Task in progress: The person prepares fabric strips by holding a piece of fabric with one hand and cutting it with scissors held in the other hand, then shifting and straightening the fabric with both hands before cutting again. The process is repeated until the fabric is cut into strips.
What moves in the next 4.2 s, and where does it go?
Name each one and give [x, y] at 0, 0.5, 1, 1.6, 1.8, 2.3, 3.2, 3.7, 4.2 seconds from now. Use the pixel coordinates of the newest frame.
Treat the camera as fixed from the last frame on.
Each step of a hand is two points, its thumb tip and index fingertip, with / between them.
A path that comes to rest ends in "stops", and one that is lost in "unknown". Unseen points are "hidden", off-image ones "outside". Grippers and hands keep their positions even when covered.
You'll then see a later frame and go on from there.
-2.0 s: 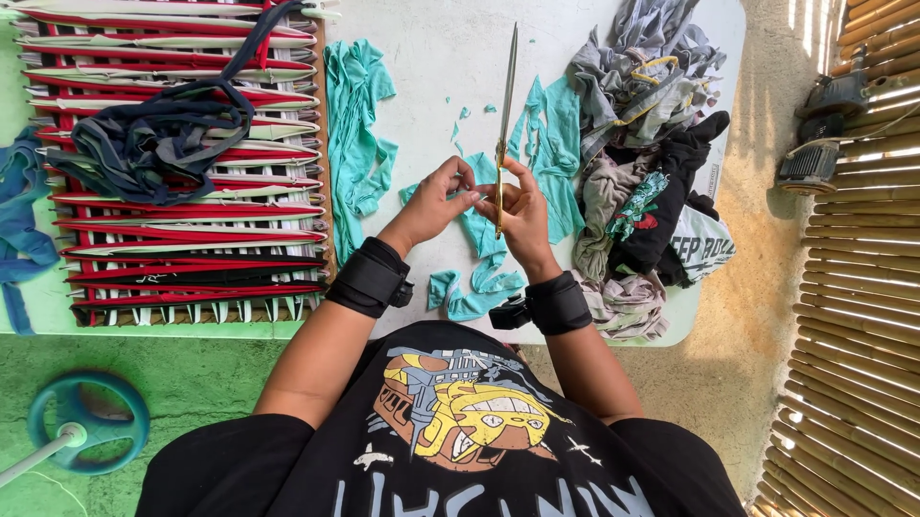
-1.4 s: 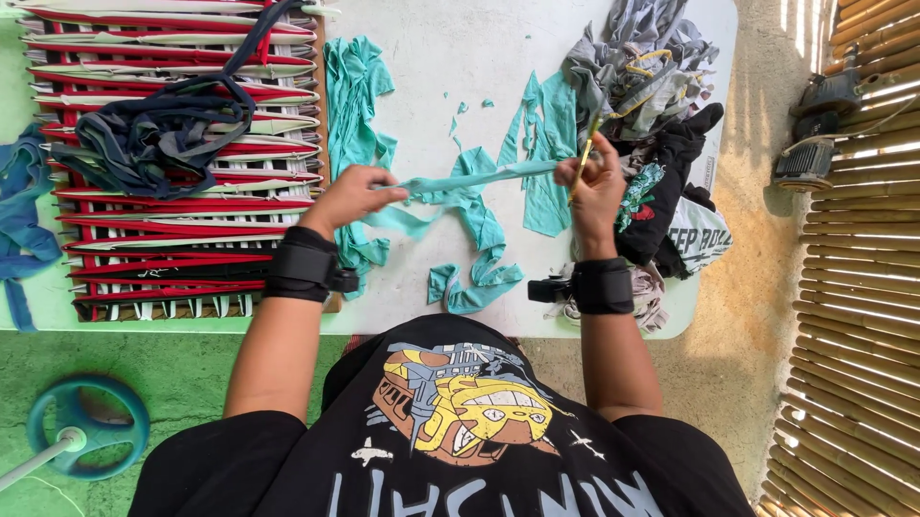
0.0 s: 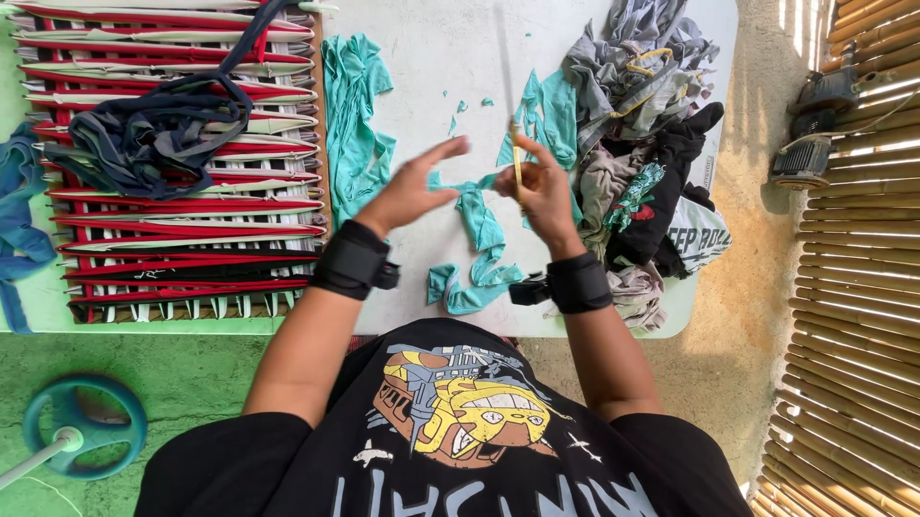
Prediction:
gold-handled scissors: [513, 126] [531, 136] [534, 161] [527, 154] [527, 167] stops
long turquoise fabric strip: [474, 208] [485, 213] [485, 227] [485, 232] [488, 232] [491, 177] [471, 204] [455, 172] [454, 170]
left hand: [458, 196]/[466, 138] [483, 209]/[469, 214] [478, 220]/[472, 213] [477, 225]/[469, 220] [487, 224]/[474, 218] [473, 153]/[462, 155] [352, 127]/[346, 138] [459, 168]/[441, 174] [430, 152]/[425, 158]
right hand: [502, 178]/[521, 135] [527, 182]/[537, 150] [534, 213]/[537, 172] [508, 224]/[512, 199] [492, 256]/[510, 239] [506, 189]/[509, 174] [563, 239]/[559, 235] [455, 193]/[448, 132] [437, 181]/[444, 144]

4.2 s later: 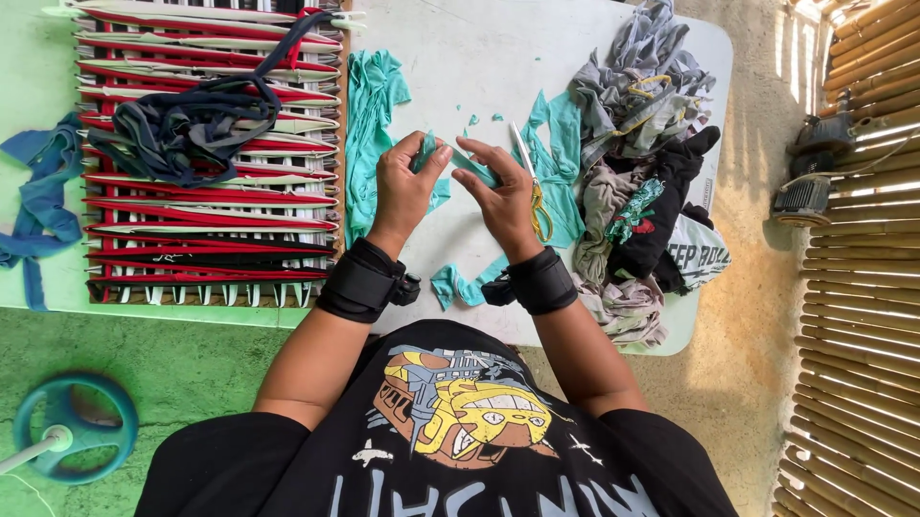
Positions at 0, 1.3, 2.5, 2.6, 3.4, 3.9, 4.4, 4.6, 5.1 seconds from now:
long turquoise fabric strip: [469, 165] [490, 198] [490, 211] [488, 212] [488, 187] [485, 209] [486, 211] [487, 212] [490, 221]
left hand: [448, 147]/[442, 154] [475, 167]/[475, 173] [479, 162]/[476, 160] [482, 163]/[482, 156] [472, 160]/[476, 158] [473, 169]/[477, 168] [477, 176]/[477, 169] stops
right hand: [452, 174]/[461, 139] [509, 149]/[505, 149] [492, 171]/[494, 164] [502, 163]/[502, 161] [477, 184]/[488, 157] [486, 172]/[489, 169] [492, 172]/[495, 172] [497, 169]/[497, 167] [493, 170]/[492, 163]

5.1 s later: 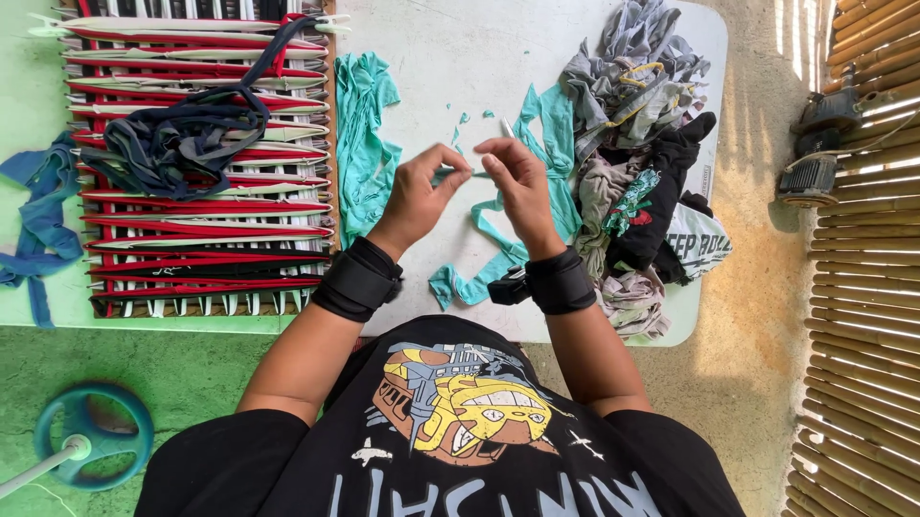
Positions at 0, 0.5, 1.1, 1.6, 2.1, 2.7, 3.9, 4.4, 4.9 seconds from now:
long turquoise fabric strip: [480, 215] [486, 217] [490, 269] [487, 222] [488, 220] [489, 225] [497, 255] [494, 234] [494, 241]
right hand: [481, 164]/[479, 156] [478, 181]/[474, 167] [466, 192]/[470, 183] [472, 189]/[476, 186] [478, 183]/[481, 182] [469, 186]/[471, 185] [470, 180]/[468, 175] [476, 178]/[477, 175] [473, 175]/[479, 172]

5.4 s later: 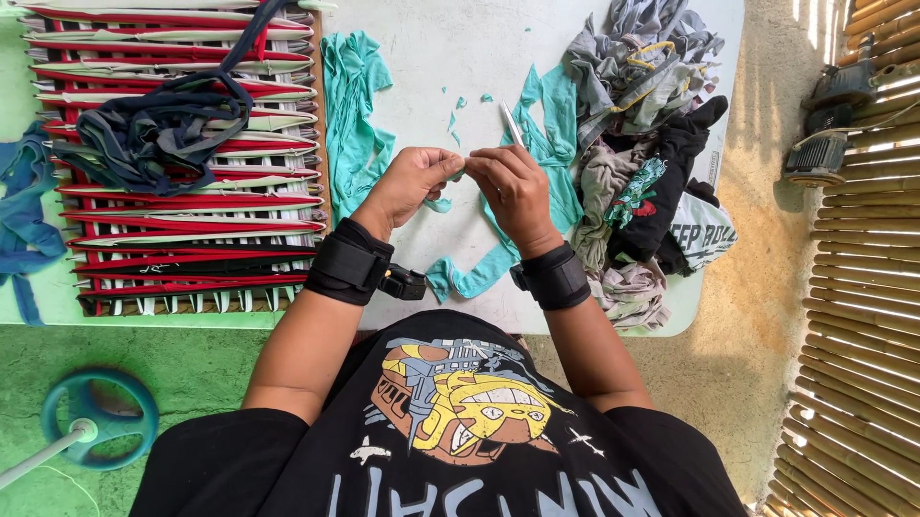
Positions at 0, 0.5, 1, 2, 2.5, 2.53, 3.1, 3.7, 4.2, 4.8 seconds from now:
long turquoise fabric strip: [496, 230] [493, 227] [485, 209] [477, 195] [476, 199] [476, 202] [502, 241] [499, 241] [500, 240] [495, 222]
left hand: [459, 160]/[464, 168] [467, 167]/[459, 164] [465, 161]/[461, 162] [463, 160]/[457, 158] [463, 169]/[455, 163] [464, 172]/[457, 166] [462, 179]/[455, 175] [454, 197]/[451, 194] [467, 187]/[468, 205] [458, 193]/[464, 209]
right hand: [472, 169]/[470, 161] [475, 172]/[479, 165] [474, 166]/[479, 163] [481, 165]/[488, 164] [482, 182]/[485, 179] [482, 183]/[483, 174] [462, 186]/[463, 200] [476, 198]/[476, 207] [468, 193]/[476, 202] [479, 190]/[486, 196]

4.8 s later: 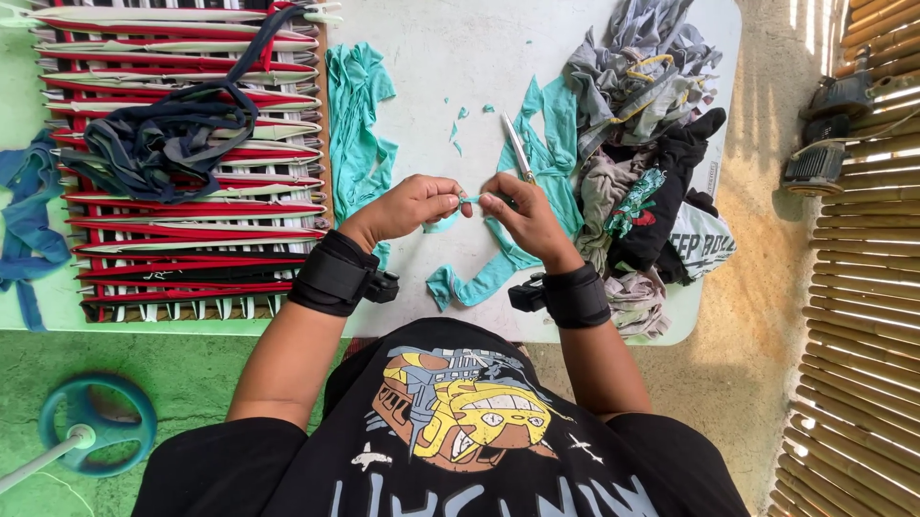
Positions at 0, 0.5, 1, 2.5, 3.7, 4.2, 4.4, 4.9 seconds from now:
gold-handled scissors: [526, 172] [526, 172] [526, 172] [475, 181] [485, 163] [487, 120] [492, 119] [475, 186]
long turquoise fabric strip: [496, 233] [497, 234] [485, 209] [461, 202] [460, 187] [474, 214] [474, 214] [472, 204]
left hand: [459, 205]/[465, 220] [463, 201]/[464, 213] [437, 203]/[438, 208] [446, 153]/[446, 147] [442, 157]/[442, 150] [464, 185]/[481, 156] [464, 179]/[469, 166] [452, 158]/[451, 155]
right hand: [479, 201]/[487, 207] [469, 198]/[474, 197] [493, 218]/[490, 200] [475, 245]/[483, 187] [480, 220]/[491, 180] [470, 178]/[493, 136] [475, 174]/[498, 133] [473, 239]/[481, 198]

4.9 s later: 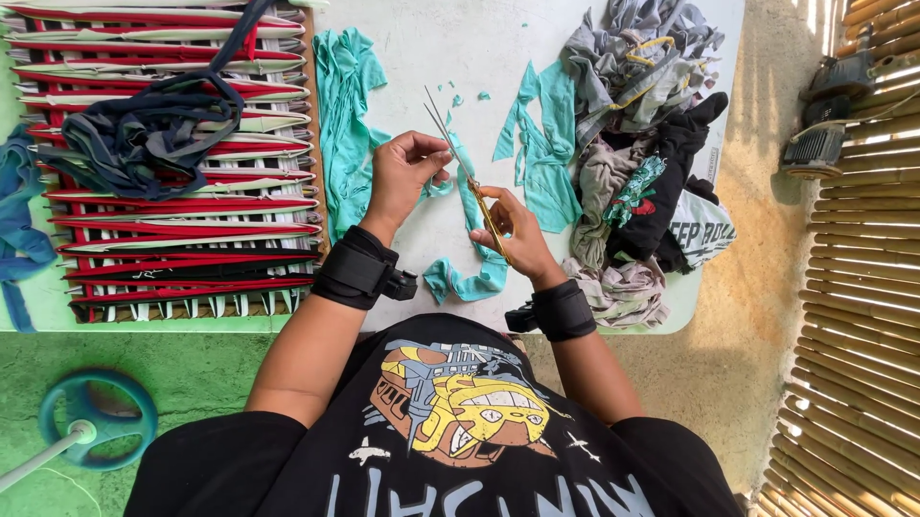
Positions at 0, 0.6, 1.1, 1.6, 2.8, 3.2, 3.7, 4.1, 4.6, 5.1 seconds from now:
gold-handled scissors: [471, 182] [489, 174] [524, 171] [513, 166] stops
long turquoise fabric strip: [469, 201] [465, 185] [462, 175] [469, 229] [420, 229] [444, 191] [440, 170] [421, 182] [461, 213] [462, 180]
left hand: [447, 154]/[446, 151] [438, 160]/[436, 158] [410, 166]/[391, 154] [474, 199]/[464, 177] [325, 153]/[345, 132] [417, 205]/[437, 188] [361, 112]/[360, 106] [357, 78]/[367, 79] [435, 151]/[439, 136] [437, 210]/[446, 199]
right hand: [470, 236]/[477, 194] [481, 221]/[493, 192] [527, 216]/[529, 180] [461, 205]/[475, 141] [468, 284]/[466, 283] [440, 200]/[437, 177] [476, 201]/[469, 182] [464, 240]/[446, 219] [444, 180]/[450, 172] [495, 142]/[481, 143]

